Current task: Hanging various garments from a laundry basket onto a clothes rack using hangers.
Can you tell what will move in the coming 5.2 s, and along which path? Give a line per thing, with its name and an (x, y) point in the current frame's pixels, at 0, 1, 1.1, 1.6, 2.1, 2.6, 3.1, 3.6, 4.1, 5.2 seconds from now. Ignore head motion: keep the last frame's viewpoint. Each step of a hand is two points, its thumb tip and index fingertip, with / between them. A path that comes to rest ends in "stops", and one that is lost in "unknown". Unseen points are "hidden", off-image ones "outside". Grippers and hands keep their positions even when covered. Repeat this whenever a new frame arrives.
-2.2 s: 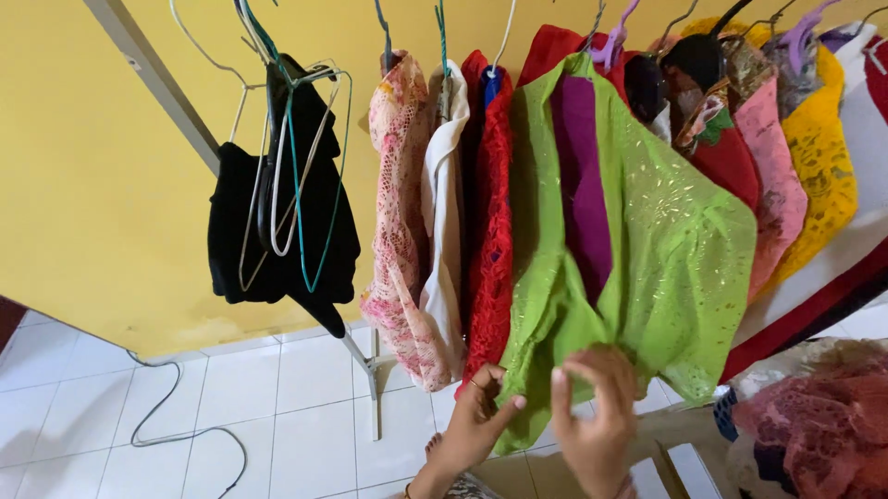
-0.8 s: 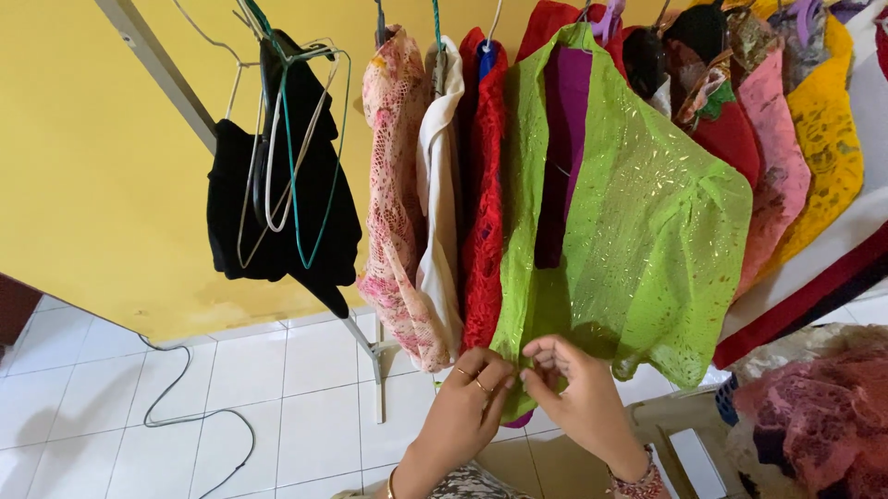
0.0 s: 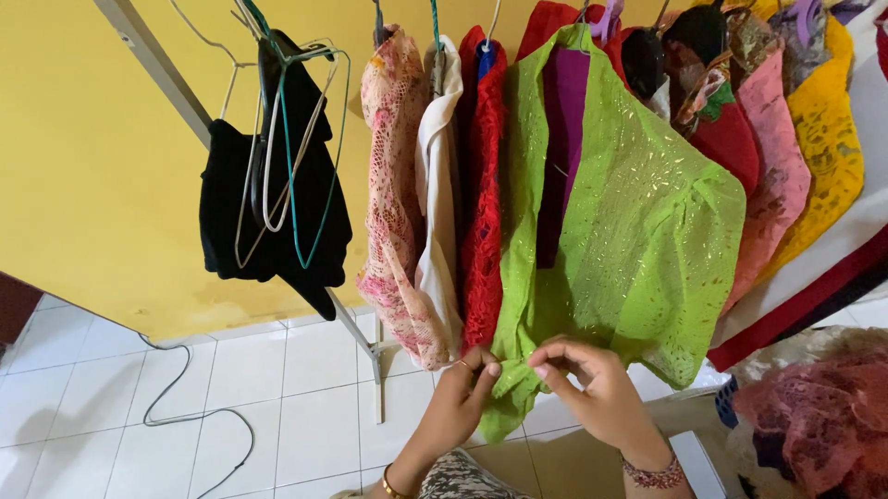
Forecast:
left hand: (496, 370)/(495, 374) (491, 391)/(490, 375) (488, 392)/(485, 378) (519, 402)/(513, 389) (519, 400)/(515, 389) (521, 394)/(517, 383) (506, 393)/(504, 384) (519, 395)/(516, 384) stops
right hand: (538, 371)/(532, 366) (556, 386)/(554, 379) (555, 385)/(554, 377) (542, 390)/(547, 385) (543, 387)/(547, 386) (540, 392)/(540, 393) (541, 388)/(543, 385) (540, 389)/(541, 385) (540, 385)/(537, 387) (539, 379)/(539, 381)

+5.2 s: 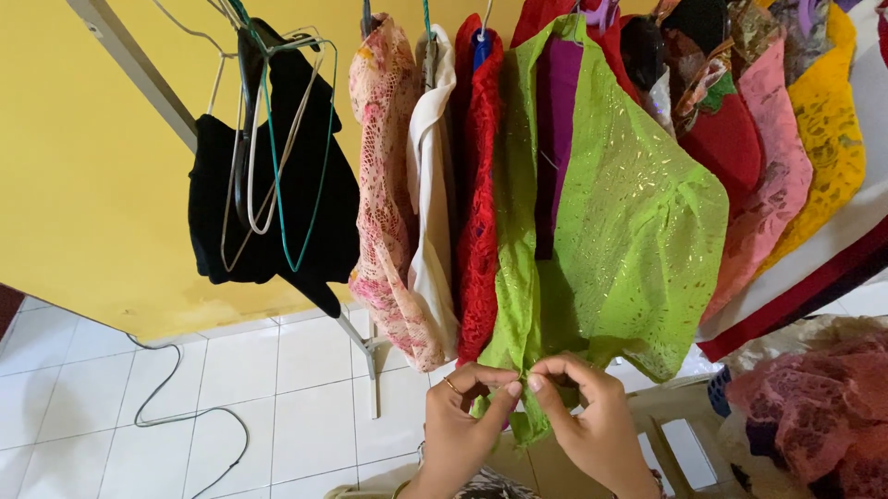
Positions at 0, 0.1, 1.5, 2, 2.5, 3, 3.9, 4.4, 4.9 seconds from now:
lime green sparkly blouse: (597, 226) (597, 226) (596, 225) (591, 221) (590, 222) (591, 223) (580, 224) stops
left hand: (515, 388)/(514, 380) (513, 388)/(513, 380) (494, 385)/(504, 383) (483, 403)/(484, 395) (506, 413)/(500, 402) (508, 415)/(508, 404) (486, 406)/(487, 402) (519, 415)/(512, 406) (519, 400)/(511, 396)
right hand: (535, 377)/(534, 379) (533, 378)/(535, 379) (518, 425)/(530, 409) (555, 409)/(539, 389) (541, 410)/(526, 390) (563, 400)/(535, 382) (551, 406)/(542, 393) (542, 409)/(536, 393) (549, 402)/(549, 386)

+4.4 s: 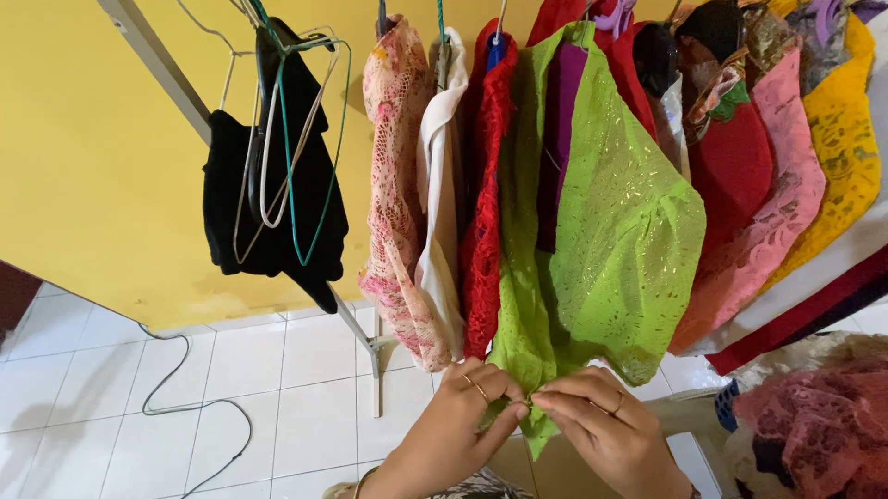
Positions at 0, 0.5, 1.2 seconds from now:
left hand: (524, 413)/(517, 404) (524, 398)/(516, 394) (513, 231)/(513, 222)
right hand: (547, 408)/(541, 392) (555, 402)/(555, 387) (649, 280)/(663, 268)

